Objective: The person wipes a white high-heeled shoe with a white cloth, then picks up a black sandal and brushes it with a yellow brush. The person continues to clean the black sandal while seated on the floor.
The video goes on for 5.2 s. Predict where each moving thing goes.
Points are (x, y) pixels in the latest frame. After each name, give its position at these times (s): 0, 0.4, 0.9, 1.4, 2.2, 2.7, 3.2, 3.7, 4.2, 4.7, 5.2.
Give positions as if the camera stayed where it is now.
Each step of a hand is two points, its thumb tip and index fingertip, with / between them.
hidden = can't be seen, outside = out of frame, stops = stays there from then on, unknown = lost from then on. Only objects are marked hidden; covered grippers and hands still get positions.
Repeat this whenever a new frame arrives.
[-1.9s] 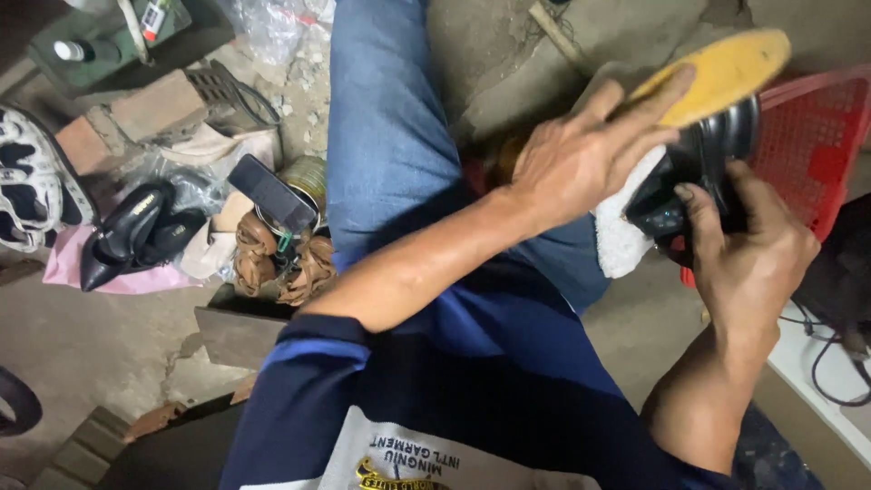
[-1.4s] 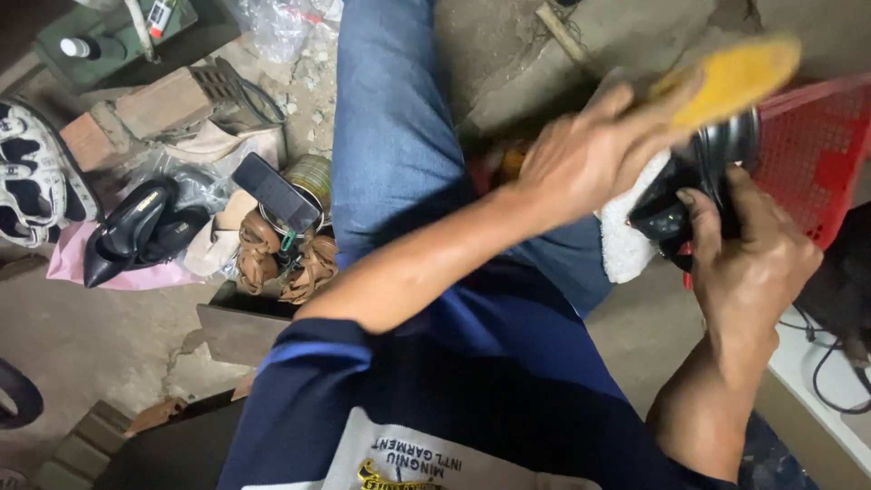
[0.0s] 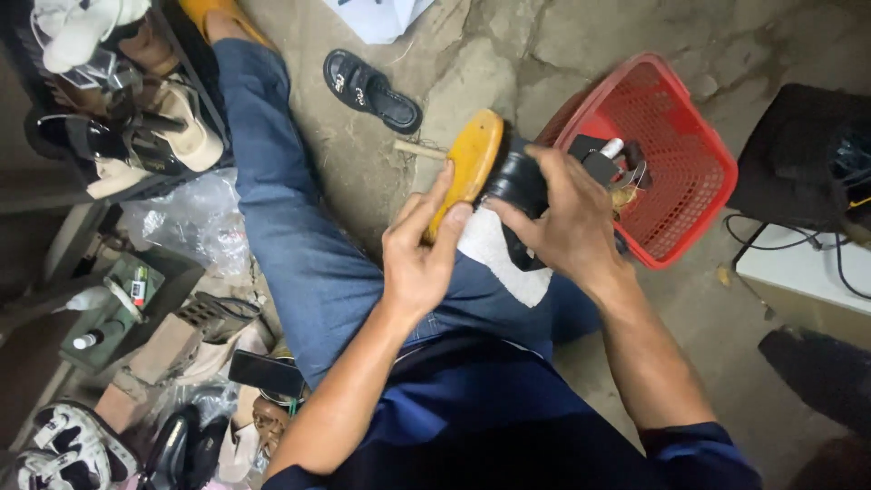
yellow wooden shoe brush: (467, 166) (502, 198) (477, 166) (453, 133) (474, 142) (487, 159) (483, 158) (478, 164) (475, 176) (467, 163) (473, 159)
black two-strap sandal: (517, 188) (562, 180) (551, 200) (536, 188) (554, 197) (562, 201) (557, 197) (553, 197) (555, 207) (554, 205) (535, 180)
left hand: (467, 217)/(455, 176) (478, 244)/(465, 194) (476, 212)/(469, 186) (465, 187)/(457, 180) (470, 184)/(466, 149) (476, 193)/(473, 157) (475, 196)/(471, 159) (472, 202)/(466, 165) (466, 205)/(465, 171) (457, 199)/(453, 181) (450, 203)/(445, 162)
right hand: (501, 203)/(526, 152) (518, 209)/(564, 149) (558, 232)/(600, 198) (555, 240)/(596, 196) (602, 234)/(613, 204) (601, 232)/(611, 208) (647, 227)/(607, 195) (626, 253)/(617, 211) (562, 271)/(607, 194) (563, 258)/(605, 203) (529, 236)/(581, 185)

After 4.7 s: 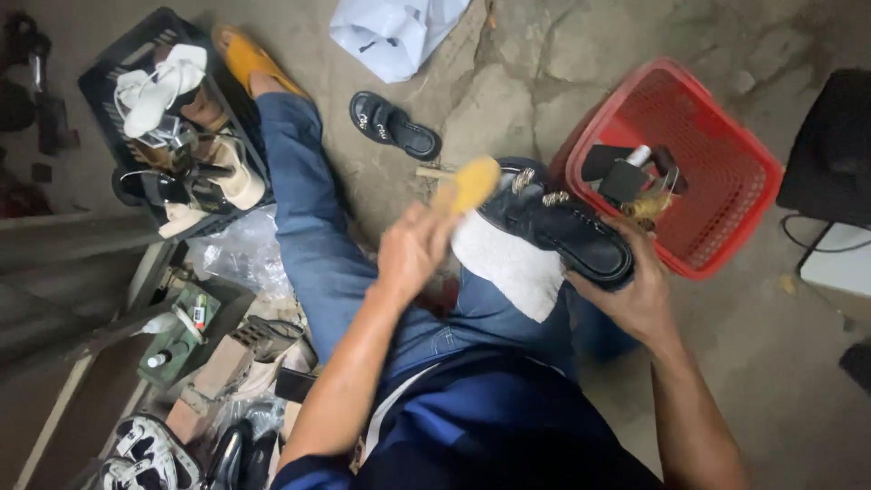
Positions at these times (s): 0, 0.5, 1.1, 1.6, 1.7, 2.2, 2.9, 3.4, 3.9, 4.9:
yellow wooden shoe brush: (467, 188) (468, 185) (506, 234) (455, 260) (453, 255) (396, 253) (393, 249) (407, 248) (443, 243) (388, 193)
black two-strap sandal: (555, 222) (534, 199) (506, 183) (522, 197) (499, 202) (441, 216) (450, 225) (456, 223) (495, 211) (559, 182)
left hand: (459, 222)/(456, 205) (449, 227)/(441, 189) (496, 271)/(495, 242) (472, 293)/(439, 264) (478, 283)/(467, 281) (442, 272)/(427, 296) (442, 276)/(426, 300) (448, 275)/(432, 284) (478, 285)/(462, 274) (395, 204)/(397, 207)
right hand: (568, 274)/(606, 217) (533, 253)/(579, 201) (512, 249)/(555, 210) (517, 261)/(574, 217) (505, 270)/(559, 223) (490, 280)/(486, 238) (608, 233)/(589, 250) (614, 243)/(605, 255) (560, 172)/(502, 164) (599, 141)/(555, 154)

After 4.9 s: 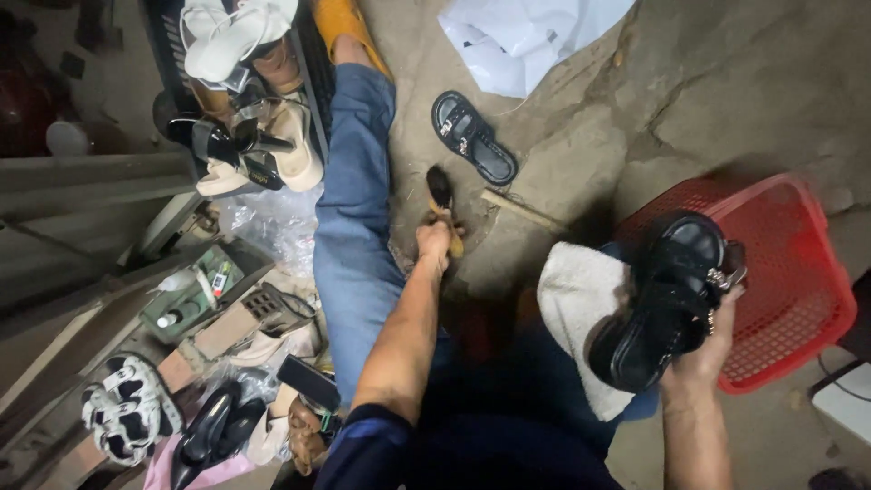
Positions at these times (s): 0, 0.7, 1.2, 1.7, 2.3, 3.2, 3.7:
black two-strap sandal: (663, 299) (606, 307) (455, 213) (408, 103) (409, 102) (417, 123) (417, 123)
black two-strap sandal: (474, 137) (474, 137) (474, 137) (474, 137) (474, 137) (516, 156) (571, 365)
left hand: (446, 213)/(445, 215) (564, 392)/(525, 300) (475, 282)/(442, 251) (432, 139)/(400, 146) (430, 148)/(391, 136) (516, 193)/(524, 163) (589, 390)/(608, 360)
right hand: (733, 284)/(671, 270) (689, 336)/(642, 279) (616, 313)/(667, 279) (623, 303)/(659, 272) (625, 293)/(660, 267) (631, 293)/(663, 264) (650, 343)/(594, 299)

